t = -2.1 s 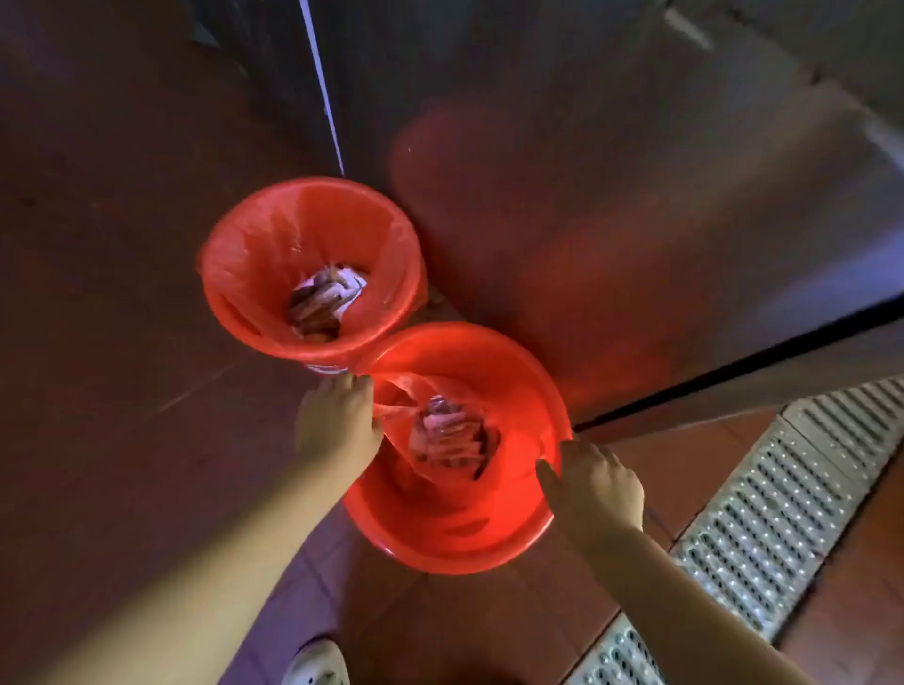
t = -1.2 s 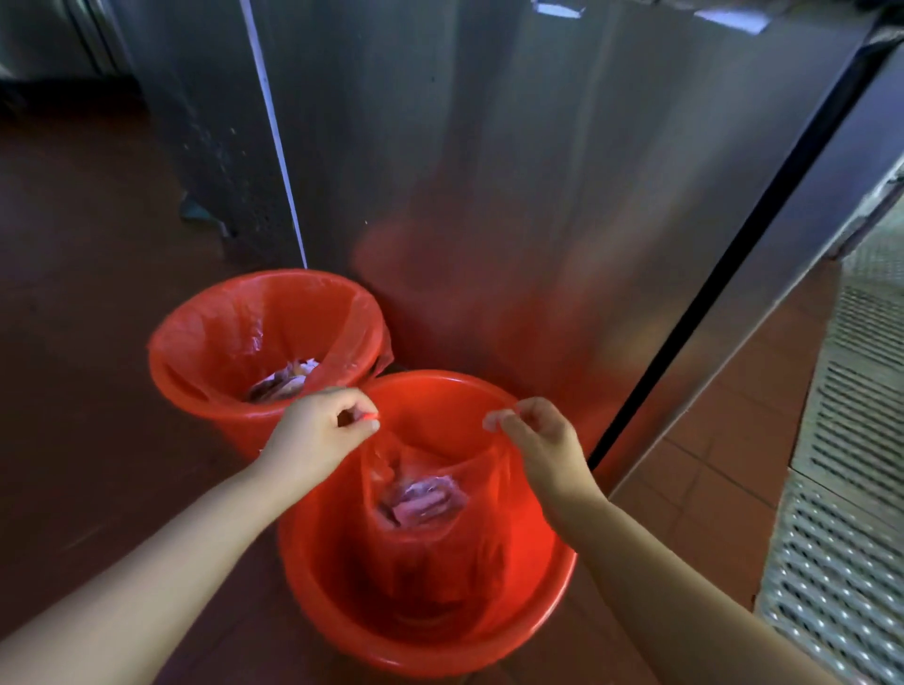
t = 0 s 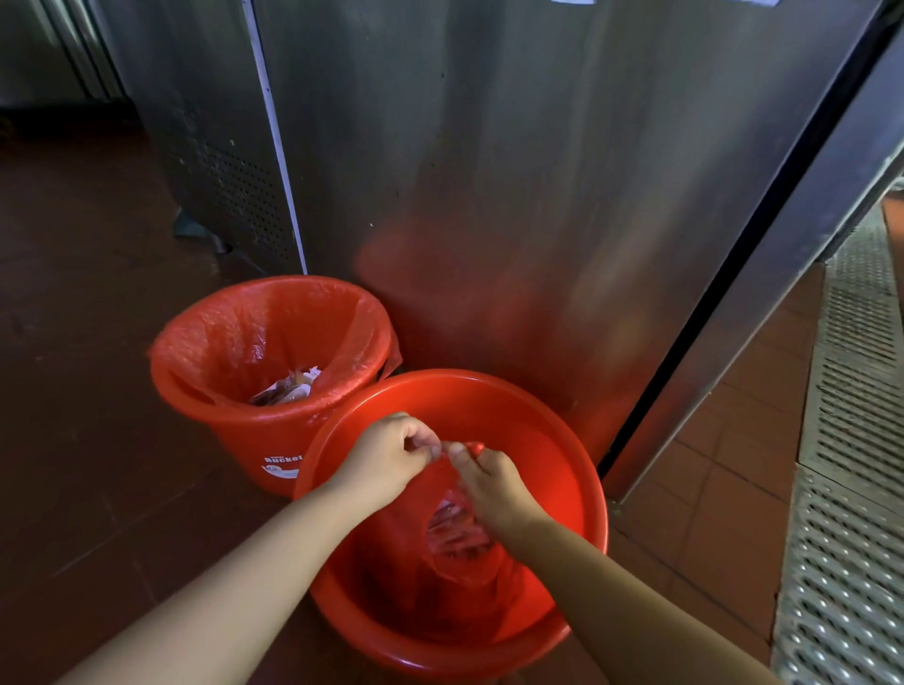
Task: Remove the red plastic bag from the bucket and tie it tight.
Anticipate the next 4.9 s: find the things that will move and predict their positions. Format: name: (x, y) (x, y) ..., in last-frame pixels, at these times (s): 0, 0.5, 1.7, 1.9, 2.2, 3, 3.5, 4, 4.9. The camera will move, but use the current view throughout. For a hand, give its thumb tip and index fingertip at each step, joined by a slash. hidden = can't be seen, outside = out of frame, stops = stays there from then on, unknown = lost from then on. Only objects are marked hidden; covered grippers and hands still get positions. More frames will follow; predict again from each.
red plastic bag: (452, 551) (451, 543) (441, 547) (443, 540) (444, 444) (447, 462) (153, 505) outside outside
smaller red bucket: (273, 379) (273, 379) (273, 379) (273, 379) (273, 379) (273, 379) (273, 379) (273, 379) (246, 378)
left hand: (437, 450)/(441, 449) (432, 446)/(440, 460) (360, 486)/(362, 479) (404, 418)/(401, 437) (369, 271)/(380, 280) (269, 317)/(282, 324) outside outside outside
right hand: (449, 446)/(429, 460) (464, 453)/(456, 460) (500, 483)/(516, 485) (483, 436)/(485, 455) (556, 266)/(565, 297) (592, 311)/(612, 337) (284, 211)/(302, 256) (15, 511)/(7, 548) (233, 437)/(226, 402)

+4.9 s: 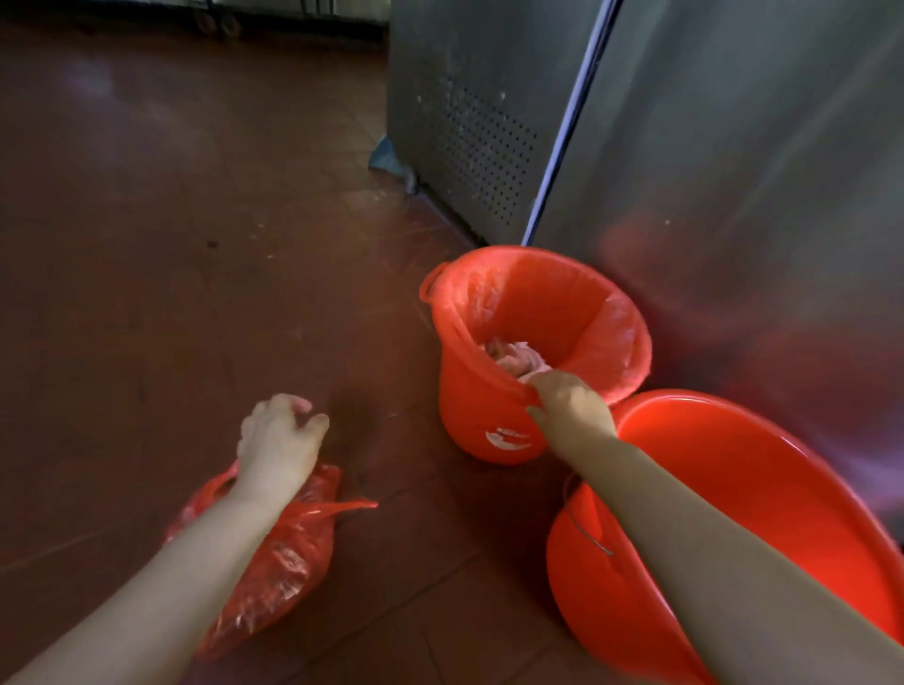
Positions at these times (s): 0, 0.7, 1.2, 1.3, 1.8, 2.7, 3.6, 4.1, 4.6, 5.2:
red plastic bag: (537, 332) (536, 445) (564, 456) (568, 461) (591, 482) (611, 476) (665, 498) (612, 481) (569, 473) (576, 470)
smaller red bucket: (534, 353) (500, 438) (503, 448) stops
left hand: (318, 417)/(304, 409) (465, 542)/(478, 503) (398, 398)/(368, 404) (392, 398)/(372, 406) (455, 418)/(451, 421) (353, 392)/(359, 379) (490, 312)/(529, 284) (518, 392)/(523, 385) (516, 382)/(541, 361) (389, 367)/(378, 357)
right hand: (531, 409)/(523, 372) (572, 563)/(548, 523) (627, 424)/(645, 431) (638, 418)/(648, 427) (528, 445)/(536, 458) (633, 350)/(650, 379) (511, 344)/(515, 376) (532, 349)/(531, 342) (574, 402)/(552, 392) (593, 423)/(583, 423)

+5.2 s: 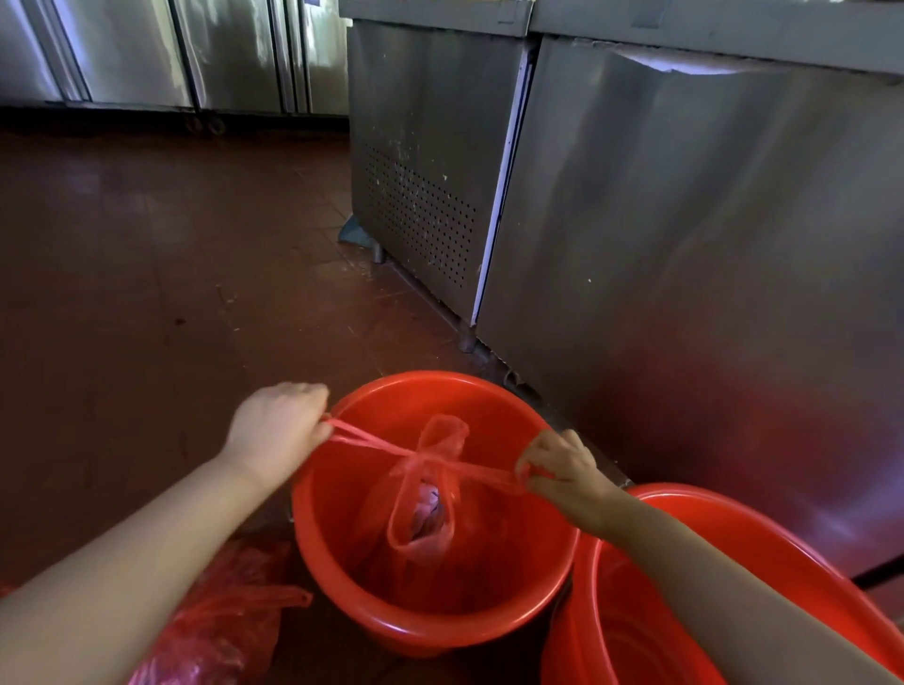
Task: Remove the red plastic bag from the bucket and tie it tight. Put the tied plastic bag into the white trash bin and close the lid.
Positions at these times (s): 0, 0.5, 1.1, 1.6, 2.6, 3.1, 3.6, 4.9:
red plastic bag: (219, 621) (219, 621) (219, 621) (219, 621) (219, 621) (163, 584) outside hidden
red plastic bag: (428, 525) (431, 532) (431, 525) (421, 556) (406, 559) (395, 525) (403, 352) outside
left hand: (319, 433)/(306, 425) (360, 360)/(368, 414) (264, 404)/(256, 404) (367, 455)/(378, 459) (172, 505)/(173, 490) (37, 595)/(36, 607) outside outside
right hand: (520, 476)/(511, 477) (528, 394)/(524, 408) (589, 425)/(595, 435) (476, 414)/(488, 423) (385, 440)/(385, 427) (360, 429)/(373, 414) (445, 258)/(442, 254) outside

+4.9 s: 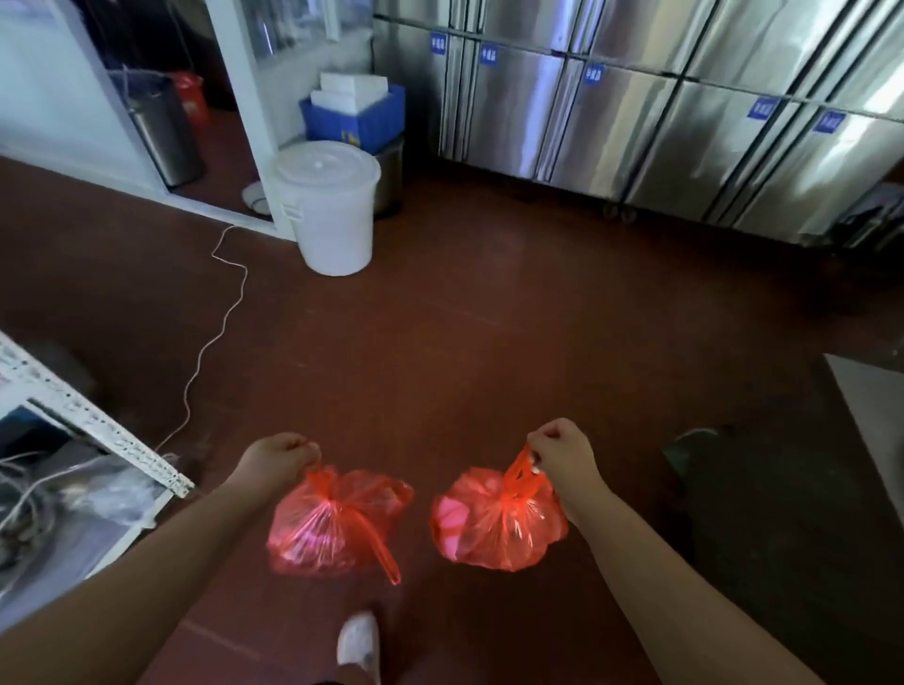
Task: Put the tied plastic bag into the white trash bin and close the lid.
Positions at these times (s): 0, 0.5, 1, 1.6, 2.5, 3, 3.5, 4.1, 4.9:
red plastic bag: (333, 523) (361, 345) (368, 254) (357, 203) (329, 242) (331, 311) (333, 322) stops
red plastic bag: (500, 518) (480, 361) (437, 255) (391, 185) (364, 225) (350, 279) stops
left hand: (315, 452)/(316, 466) (349, 275)/(351, 276) (366, 179)/(368, 179) (356, 119)/(359, 108) (334, 179)/(331, 182) (333, 253)/(334, 256) (325, 231)/(323, 234) (324, 186)/(317, 190) (327, 161)/(324, 164)
right hand: (533, 441)/(533, 442) (493, 255)/(493, 256) (433, 163)/(432, 162) (384, 103)/(378, 101) (351, 165)/(346, 166) (346, 229)/(341, 232) (332, 192)/(325, 193) (341, 186)/(340, 179) (347, 175)/(338, 164)

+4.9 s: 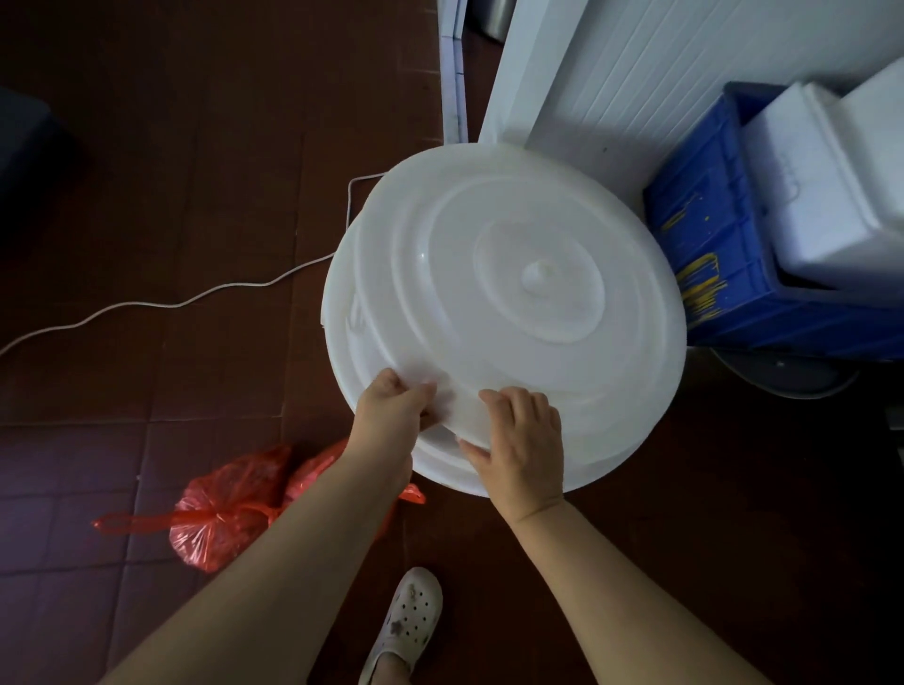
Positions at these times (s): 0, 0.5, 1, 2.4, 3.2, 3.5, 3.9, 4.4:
red plastic bag: (226, 511) (226, 511) (226, 511) (226, 511) (233, 512) (229, 507) (186, 529) outside
red plastic bag: (318, 476) (318, 476) (318, 476) (318, 476) (331, 494) (325, 497) (287, 520) (153, 458)
white round bin lid: (523, 294) (634, 410) (596, 558) (480, 520) stops
left hand: (433, 382)/(431, 371) (562, 527)/(575, 504) (555, 594)/(555, 596) (346, 558)/(347, 524) (136, 557)/(133, 552) (153, 536)/(152, 548) (33, 557)/(43, 572) outside
right hand: (466, 447)/(487, 400) (512, 586)/(578, 550) (607, 575)/(640, 538) (404, 552)/(396, 541) (316, 511)/(334, 484) (326, 506)/(334, 504) (225, 519)/(258, 520) outside

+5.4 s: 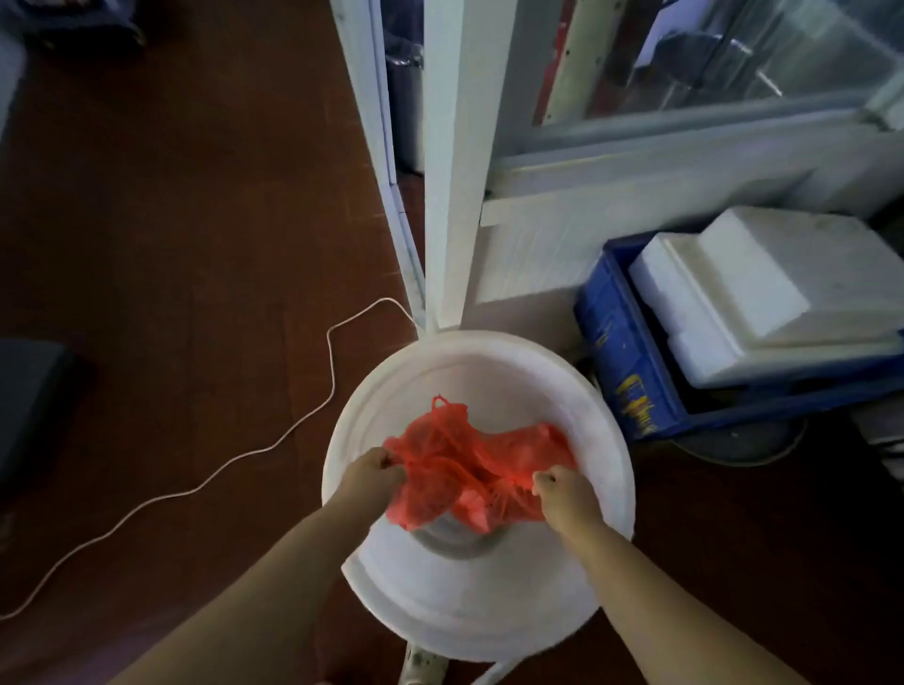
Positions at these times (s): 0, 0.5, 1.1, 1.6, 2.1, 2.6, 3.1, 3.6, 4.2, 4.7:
red plastic bag: (431, 469) (420, 488) (420, 488) (420, 488) (420, 488) (420, 488) hidden hidden hidden hidden
red plastic bag: (516, 473) (493, 507) (493, 507) (493, 507) (493, 507) (493, 507) hidden hidden hidden hidden
white round bin lid: (497, 671) (497, 671) (497, 671) (560, 631) outside outside (490, 537) (464, 487) (465, 483) (469, 502)
left hand: (398, 474)/(405, 468) (434, 511)/(444, 509) outside outside/(501, 665) outside outside (356, 604)/(375, 598) (341, 546)/(322, 532) (344, 545)/(325, 511) (363, 611)/(347, 557)
right hand: (537, 476)/(533, 492) (529, 520)/(516, 523) outside outside outside outside outside/(523, 636) (468, 594)/(475, 533) (478, 608)/(484, 545) (475, 597)/(468, 545)

